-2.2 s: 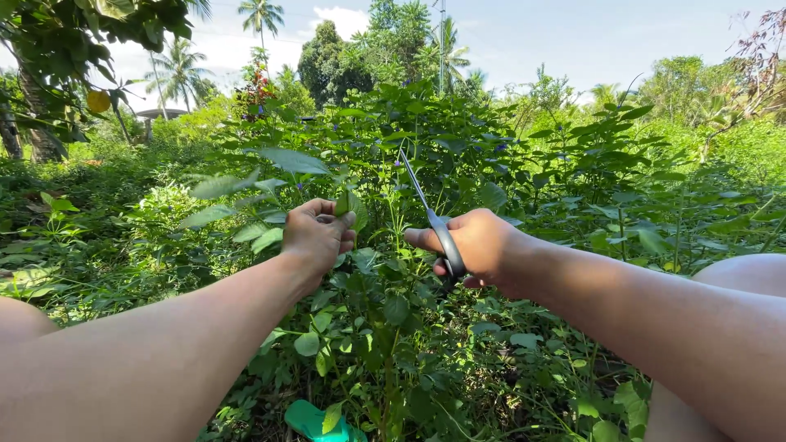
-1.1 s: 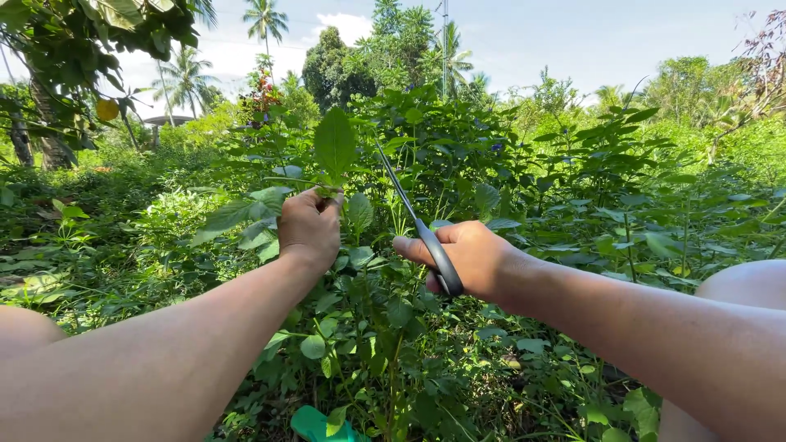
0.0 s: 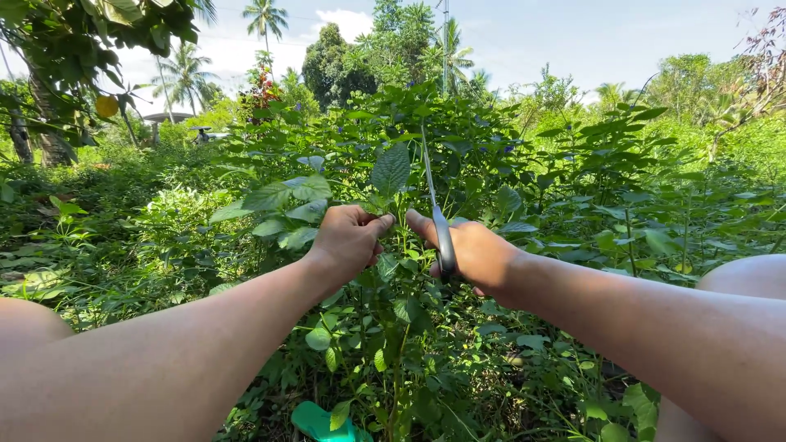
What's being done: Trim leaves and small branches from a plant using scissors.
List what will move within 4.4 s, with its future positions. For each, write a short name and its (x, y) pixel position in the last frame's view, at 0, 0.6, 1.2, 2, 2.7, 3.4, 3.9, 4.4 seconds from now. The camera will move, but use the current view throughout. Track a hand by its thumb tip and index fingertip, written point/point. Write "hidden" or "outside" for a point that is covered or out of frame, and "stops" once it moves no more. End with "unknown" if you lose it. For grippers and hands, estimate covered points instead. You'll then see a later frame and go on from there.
black-handled scissors: (437, 216) (421, 235) (416, 233) (427, 219) (426, 221) (434, 217) (406, 235) (397, 244)
left hand: (392, 217)/(385, 235) (393, 217)/(395, 229) (398, 217)/(398, 229) (401, 221)/(402, 233) (400, 223)/(401, 234) (401, 225)/(400, 238) (385, 220)/(383, 231) (371, 219)/(369, 225)
right hand: (418, 217)/(419, 243) (400, 237)/(404, 271) (390, 239)/(402, 272) (399, 231)/(415, 263) (404, 225)/(417, 265) (403, 228)/(419, 257) (402, 226)/(390, 280) (387, 248)/(385, 299)

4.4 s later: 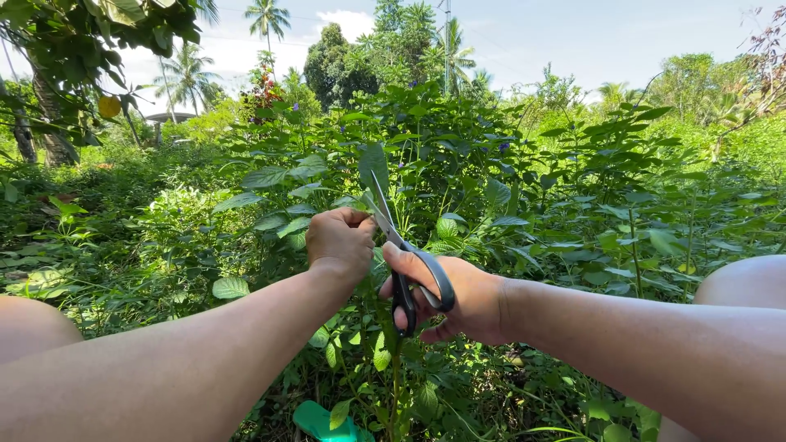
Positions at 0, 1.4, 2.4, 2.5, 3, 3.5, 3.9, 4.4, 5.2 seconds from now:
black-handled scissors: (398, 244) (393, 245) (401, 232) (393, 238) (416, 216) (407, 230) (412, 224) (383, 252) (387, 260)
left hand: (372, 220)/(370, 225) (377, 226)/(377, 225) (385, 230)/(379, 238) (383, 233)/(375, 239) (402, 241)/(388, 254) (387, 249)/(383, 250) (391, 252)/(380, 253) (387, 253)/(377, 259) (395, 256)/(375, 262)
right hand: (389, 248)/(386, 299) (391, 238)/(382, 293) (401, 220)/(384, 273) (397, 221)/(377, 284) (414, 192)/(400, 244) (410, 199)/(377, 274) (418, 181)/(384, 253) (383, 205)/(354, 297) (375, 224)/(367, 303)

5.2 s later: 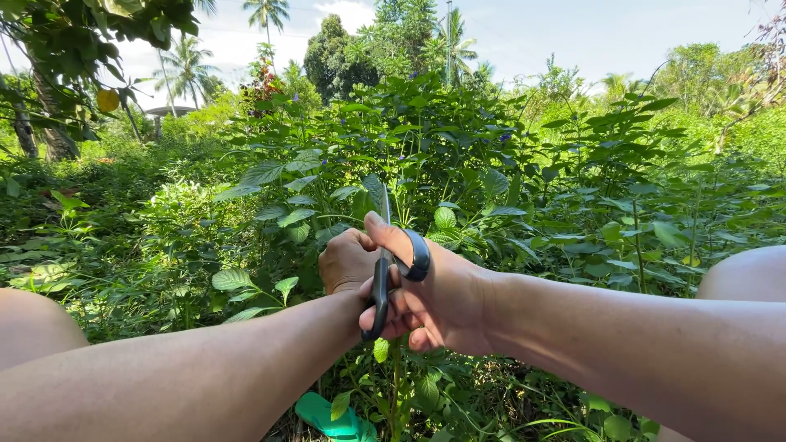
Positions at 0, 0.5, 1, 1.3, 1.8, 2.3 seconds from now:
black-handled scissors: (386, 252) (393, 245) (437, 198) (503, 220) (493, 236) (496, 231)
left hand: (394, 249)/(375, 254) (389, 249)/(374, 257) (394, 253)/(385, 254) (361, 264)/(358, 258) (362, 260)/(356, 260) (363, 257)/(360, 256)
right hand: (373, 216)/(366, 295) (384, 206)/(379, 278) (442, 226)/(447, 243) (519, 237)/(522, 258) (517, 243)/(516, 278) (517, 243)/(521, 273)

